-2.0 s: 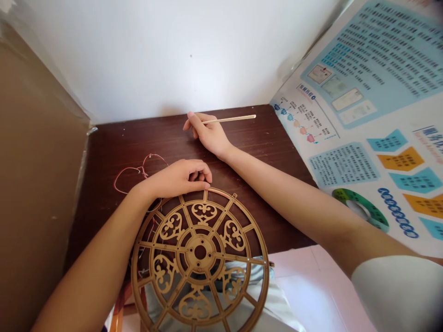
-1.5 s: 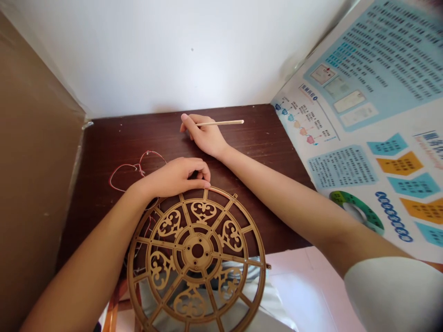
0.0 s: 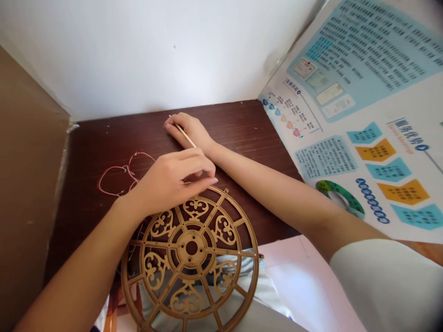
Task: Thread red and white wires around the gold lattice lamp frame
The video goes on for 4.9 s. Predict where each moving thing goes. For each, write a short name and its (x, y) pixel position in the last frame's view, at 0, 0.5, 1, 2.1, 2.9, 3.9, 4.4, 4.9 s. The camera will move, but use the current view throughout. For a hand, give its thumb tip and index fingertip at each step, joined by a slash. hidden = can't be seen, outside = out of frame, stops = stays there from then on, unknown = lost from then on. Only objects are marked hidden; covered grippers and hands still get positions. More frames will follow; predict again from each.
left hand: (211, 177)/(210, 180) (213, 202)/(210, 198) (212, 198)/(211, 204) (209, 165)/(197, 190) (197, 185)/(187, 191) (189, 158)/(180, 167) (200, 177)/(191, 181) (199, 203)/(200, 206)

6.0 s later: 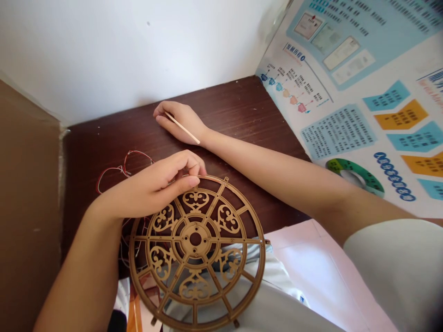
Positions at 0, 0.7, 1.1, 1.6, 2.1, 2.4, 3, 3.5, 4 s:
left hand: (200, 178)/(191, 185) (187, 164)/(182, 161) (192, 166)/(191, 154) (191, 157)/(182, 167) (176, 130)/(159, 161) (180, 138)/(169, 153) (191, 153)/(170, 146) (194, 149)/(184, 155) (205, 172)/(209, 162)

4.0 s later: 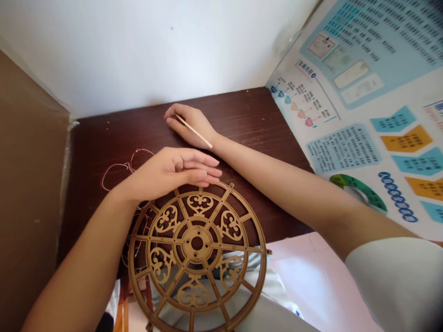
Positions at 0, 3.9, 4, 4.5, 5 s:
round gold lattice lamp frame: (197, 243) (202, 200) (197, 190) (186, 171) (189, 174)
thin wooden stick: (193, 130) (216, 102) (221, 99) (219, 92) (220, 92)
left hand: (215, 176)/(218, 167) (152, 266)/(168, 258) (153, 252)/(163, 245) (131, 197)/(118, 181) (163, 271)/(160, 259)
right hand: (168, 120)/(167, 122) (174, 104)/(171, 106) (178, 97)/(176, 101) (183, 87)/(181, 93) (185, 89)/(181, 92)

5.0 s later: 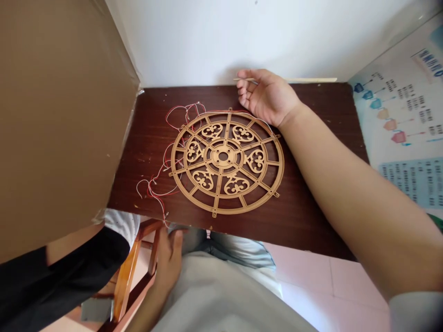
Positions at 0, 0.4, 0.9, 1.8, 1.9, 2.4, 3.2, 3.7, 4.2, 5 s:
thin wooden stick: (285, 80) (285, 80) (287, 80) (294, 52) (297, 47) (281, 61) (284, 52) (263, 68) (253, 77) (259, 86)
red and white wire: (165, 221) (125, 229) (132, 180) (140, 123) stops
left hand: (177, 229)/(176, 221) (120, 216)/(139, 233) unknown
right hand: (246, 72)/(242, 75) (246, 72)/(243, 74) (245, 69)/(243, 73) (274, 33)/(249, 81) (284, 27)/(253, 84) (247, 70)/(246, 100) (241, 96)/(246, 104) (235, 105)/(240, 106) (234, 106)/(235, 114) (238, 117)/(241, 119)

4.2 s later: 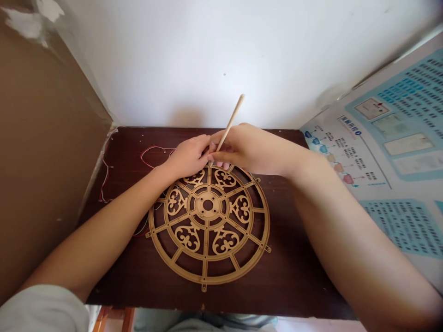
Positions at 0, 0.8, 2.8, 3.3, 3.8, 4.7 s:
thin wooden stick: (227, 132) (234, 143) (209, 192) (197, 186) (255, 194) (250, 157)
right hand: (212, 156)/(213, 163) (217, 169)/(220, 173) (196, 183)/(213, 200) (196, 204)/(194, 213) (234, 191)/(226, 187) (216, 186)/(232, 196)

